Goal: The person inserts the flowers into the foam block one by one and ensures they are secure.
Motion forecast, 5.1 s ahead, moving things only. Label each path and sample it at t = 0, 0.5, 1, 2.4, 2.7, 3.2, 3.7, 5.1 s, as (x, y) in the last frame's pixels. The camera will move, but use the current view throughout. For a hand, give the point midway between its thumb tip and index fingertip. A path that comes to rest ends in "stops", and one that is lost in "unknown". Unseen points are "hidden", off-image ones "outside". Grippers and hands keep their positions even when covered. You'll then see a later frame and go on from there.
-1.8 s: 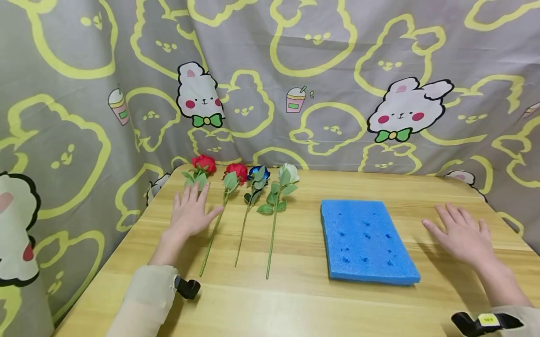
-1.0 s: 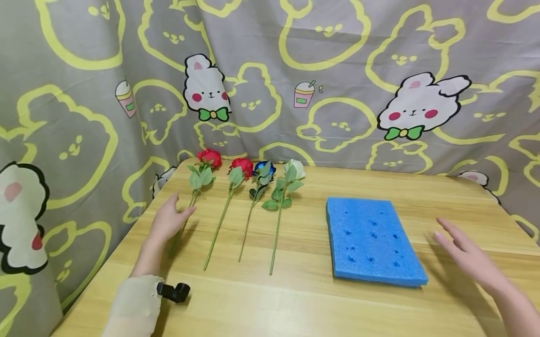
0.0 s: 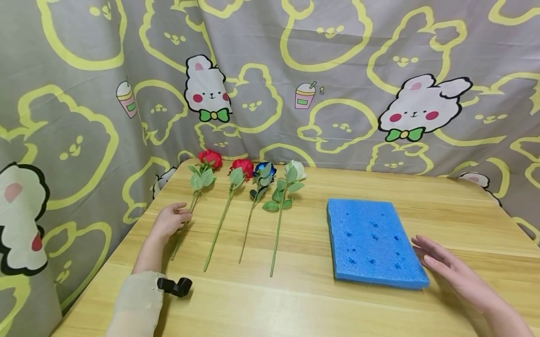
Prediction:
red rose with many leaves: (199, 185) (203, 188) (206, 188) (253, 167) (270, 165) (298, 157) (325, 148) (405, 140)
left hand: (187, 210) (190, 220) (194, 222) (239, 208) (260, 211) (285, 207) (310, 199) (382, 189)
right hand: (423, 248) (421, 253) (421, 260) stops

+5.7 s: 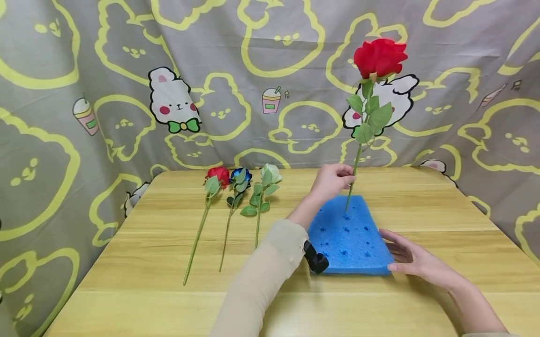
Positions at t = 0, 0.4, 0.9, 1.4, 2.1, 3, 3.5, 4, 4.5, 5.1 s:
red rose with many leaves: (362, 136) (363, 137) (364, 137) (368, 140) (375, 145) (379, 151) stops
left hand: (358, 177) (359, 175) (362, 175) (363, 178) (364, 184) (365, 191) (364, 192) (360, 190) (345, 183) (311, 180)

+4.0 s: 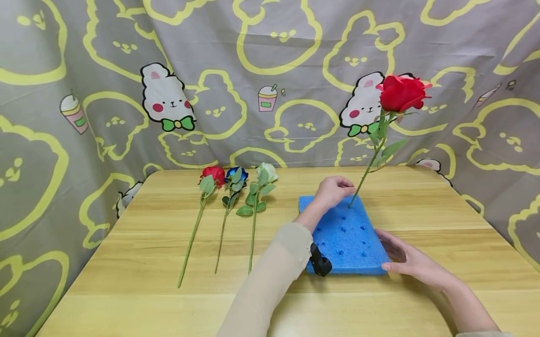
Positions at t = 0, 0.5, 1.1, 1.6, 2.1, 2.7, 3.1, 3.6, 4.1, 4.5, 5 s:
left hand: (357, 189) (342, 183) (308, 180) (266, 182) (229, 198) (202, 209) (188, 215) (191, 224) (195, 228) (196, 229) (197, 234)

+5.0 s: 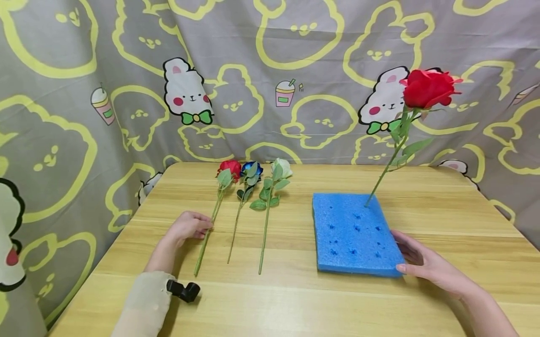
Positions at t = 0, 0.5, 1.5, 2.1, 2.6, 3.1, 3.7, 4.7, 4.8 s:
red rose with few leaves: (220, 193) (212, 184) (236, 155) (259, 144) (287, 136) (310, 132) (331, 129) (341, 132) (341, 132)
left hand: (211, 225) (205, 220) (235, 197) (262, 188) (288, 181) (311, 175) (329, 172) (340, 167) (340, 167)

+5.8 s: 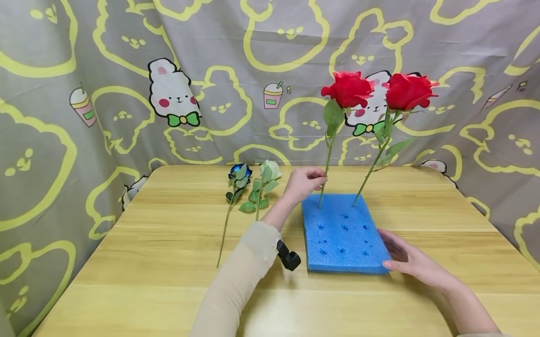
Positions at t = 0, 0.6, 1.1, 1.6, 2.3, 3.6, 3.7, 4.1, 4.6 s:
left hand: (328, 178) (329, 184) (328, 183) (328, 183) (297, 182) (228, 206) (226, 209) (223, 217) (225, 219)

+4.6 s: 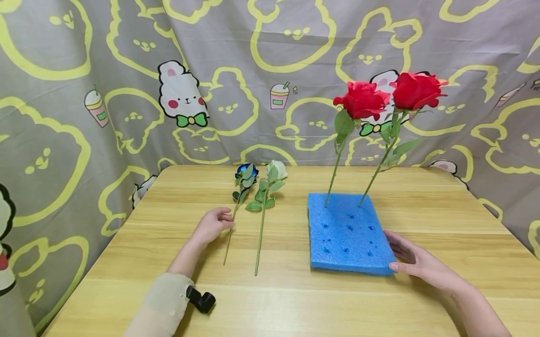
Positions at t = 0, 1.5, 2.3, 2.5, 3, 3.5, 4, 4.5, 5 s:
blue rose: (239, 198) (245, 201) (246, 187) (248, 181) (256, 166) (268, 158) (283, 155) (312, 159) (355, 166)
left hand: (231, 218) (239, 228) (242, 219) (245, 215) (255, 207) (266, 205) (281, 206) (307, 206) (339, 214)

